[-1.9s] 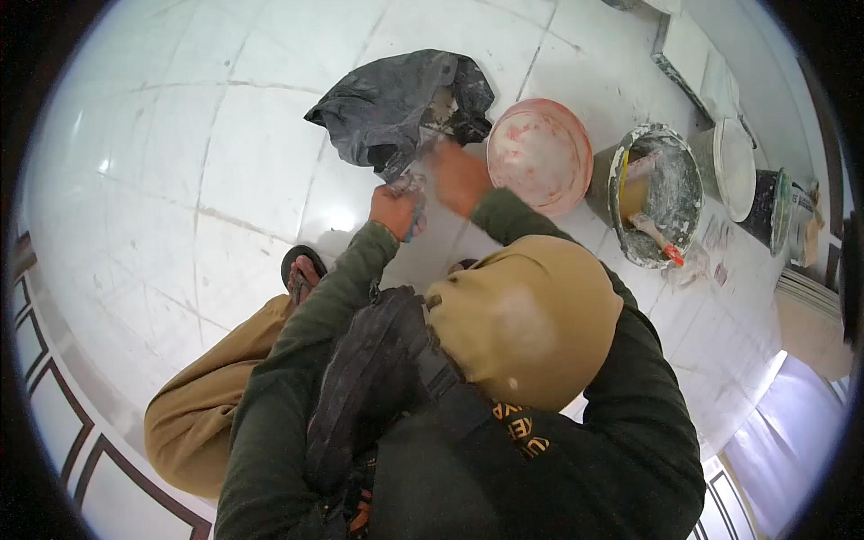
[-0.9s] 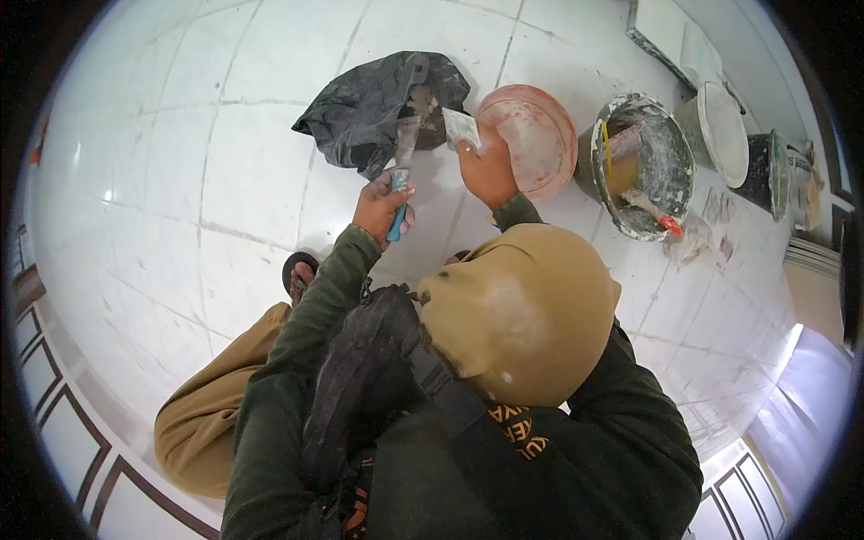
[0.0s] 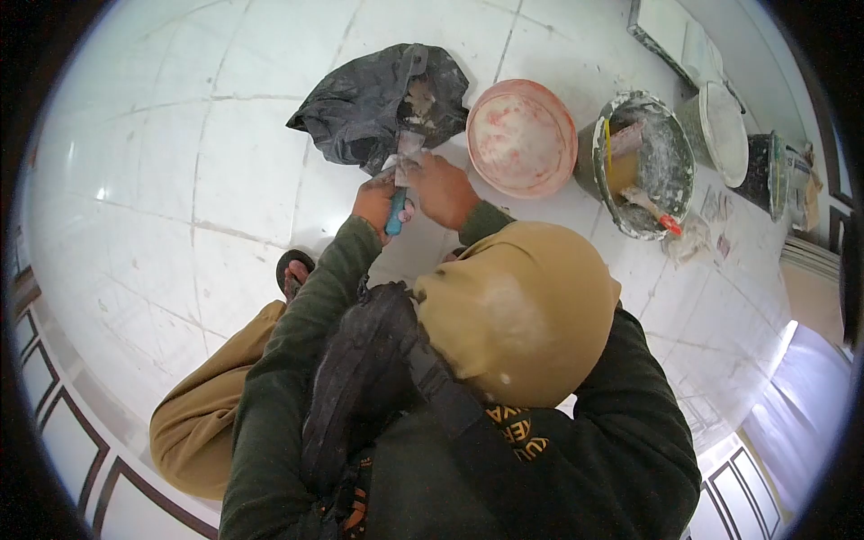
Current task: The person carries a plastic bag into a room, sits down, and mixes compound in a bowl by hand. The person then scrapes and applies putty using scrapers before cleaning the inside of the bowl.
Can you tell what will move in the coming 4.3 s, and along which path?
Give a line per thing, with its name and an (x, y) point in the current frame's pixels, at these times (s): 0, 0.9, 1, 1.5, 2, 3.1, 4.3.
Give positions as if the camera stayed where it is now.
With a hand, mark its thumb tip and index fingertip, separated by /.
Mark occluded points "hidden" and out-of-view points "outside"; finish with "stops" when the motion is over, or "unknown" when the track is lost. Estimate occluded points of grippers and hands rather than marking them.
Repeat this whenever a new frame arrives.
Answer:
blue-handled putty knife: (401, 186) (407, 183) (406, 178) (405, 179) (406, 176) (403, 178) (388, 166)
flat rectangular metal scraper: (402, 169) (414, 147) (417, 142) (415, 141) (415, 133) (412, 137) (450, 103)
left hand: (396, 180)/(407, 176) (403, 176)/(413, 182) (403, 176)/(412, 179) (402, 188)/(409, 189) (402, 177)/(414, 180) (399, 179)/(408, 175) (378, 172)/(392, 163)
right hand: (422, 190)/(409, 164) (430, 168)/(421, 154) (434, 175)/(424, 161) (427, 174)/(427, 165) (425, 165)/(422, 157) (418, 171)/(412, 146) (457, 122)/(441, 92)

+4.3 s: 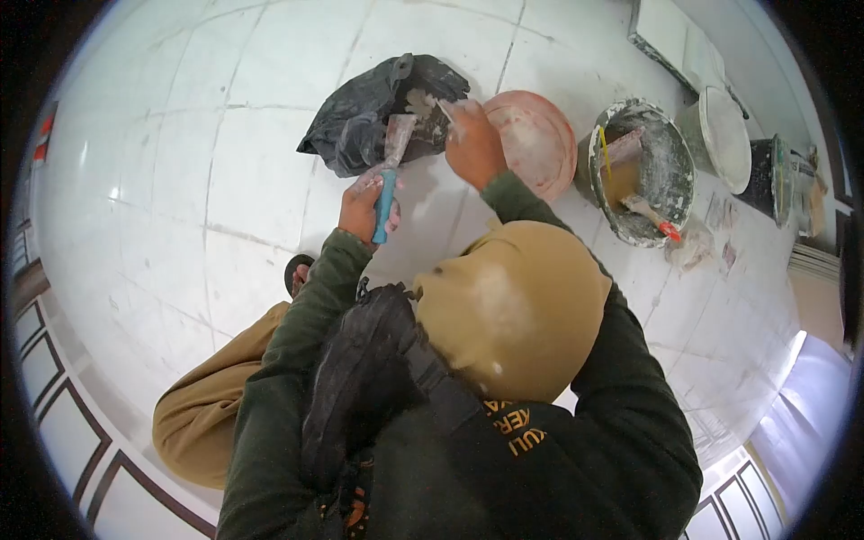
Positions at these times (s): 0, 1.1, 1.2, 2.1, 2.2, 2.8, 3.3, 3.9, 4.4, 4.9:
blue-handled putty knife: (390, 175) (400, 180) (401, 176) (398, 202) (402, 215) (421, 229) (436, 223) (435, 231) (434, 237) (449, 230)
flat rectangular metal scraper: (448, 115) (442, 122) (454, 121) (435, 136) (439, 138) (460, 152) (476, 159) (540, 253) (579, 241) (579, 241)
left hand: (380, 181)/(394, 172) (398, 199)/(404, 178) (402, 203)/(404, 181) (387, 231)/(394, 208) (388, 238)/(393, 215) (409, 232)/(410, 209) (433, 207)/(433, 190) (455, 216)/(450, 205) (447, 204)/(433, 198) (448, 188)/(447, 188)
right hand: (456, 133)/(439, 105) (453, 145)/(440, 115) (459, 137)/(450, 110) (453, 149)/(436, 136) (446, 150)/(439, 136) (468, 148)/(461, 148) (481, 157)/(474, 155) (536, 256)/(536, 249) (587, 251)/(597, 241) (542, 261)/(538, 245)

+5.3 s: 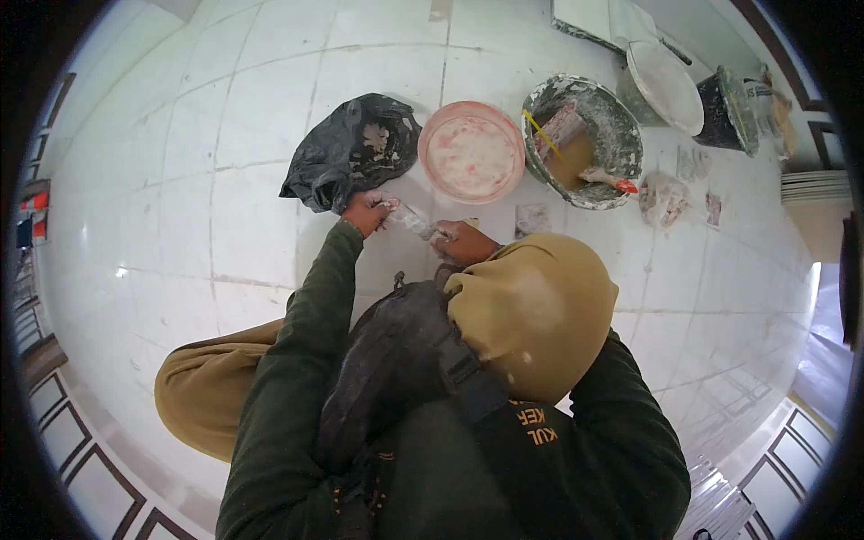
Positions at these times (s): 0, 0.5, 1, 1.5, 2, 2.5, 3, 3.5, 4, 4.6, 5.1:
blue-handled putty knife: (421, 227) (454, 231) (505, 240) (519, 236) stops
pink plastic bowl: (471, 153) (471, 153) (472, 152) (462, 118) (502, 51) (584, 113) (590, 133) (618, 108) (612, 98) (609, 100) (620, 101)
red-handled paintbrush: (609, 181) (609, 181) (609, 181) (599, 162) (627, 168) (630, 139) (606, 130) (656, 96) (628, 87) (646, 109) (630, 92)
left hand: (395, 205)/(396, 204) (424, 207)/(420, 211) (437, 176)/(429, 164) (415, 152)/(414, 127) (445, 38)/(435, 48) (554, 59)/(548, 58) (567, 75)/(567, 65) (575, 67)/(581, 55) (557, 49)/(562, 40) (564, 46)/(571, 43) (579, 57)/(585, 45)
right hand: (433, 245)/(430, 238) (465, 245)/(463, 242) (556, 248)/(557, 241) (602, 160)/(609, 154) (632, 172)/(634, 161) (645, 161)/(646, 150) (618, 142)/(611, 118) (652, 94)/(655, 92) (630, 96)/(629, 77) (658, 130)/(645, 106) (623, 107)/(624, 80)

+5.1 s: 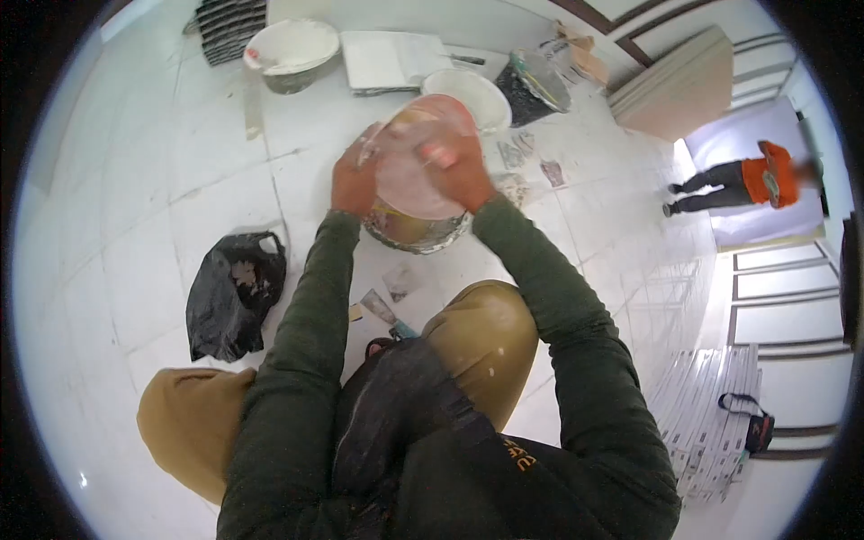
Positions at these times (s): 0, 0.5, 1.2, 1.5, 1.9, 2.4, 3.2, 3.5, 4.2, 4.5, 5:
pink plastic bowl: (421, 157) (409, 150) (402, 146) (383, 141) (418, 143) (426, 140) (410, 146) (423, 151) (419, 155) (408, 148) (409, 151)
red-handled paintbrush: (427, 143) (457, 163) (427, 208) (479, 190) (477, 135) (475, 121) (450, 181) (432, 192) (471, 155) (449, 185) (475, 160)
left hand: (372, 144)/(375, 126) (366, 149)/(367, 125) (361, 155)/(363, 129) (336, 151)/(328, 124) (362, 154)/(360, 134) (363, 147)/(363, 128) (364, 144)/(367, 116) (380, 146)/(388, 118) (386, 145)/(390, 121) (366, 137)/(364, 115) (370, 150)/(375, 122)
right hand: (423, 166)/(415, 143) (464, 172)/(454, 160) (429, 215)/(429, 213) (482, 187)/(480, 190) (493, 134)/(484, 137) (460, 132)/(464, 124) (447, 184)/(452, 167) (433, 201)/(431, 185) (465, 170)/(462, 159) (446, 186)/(442, 171) (467, 165)/(463, 153)

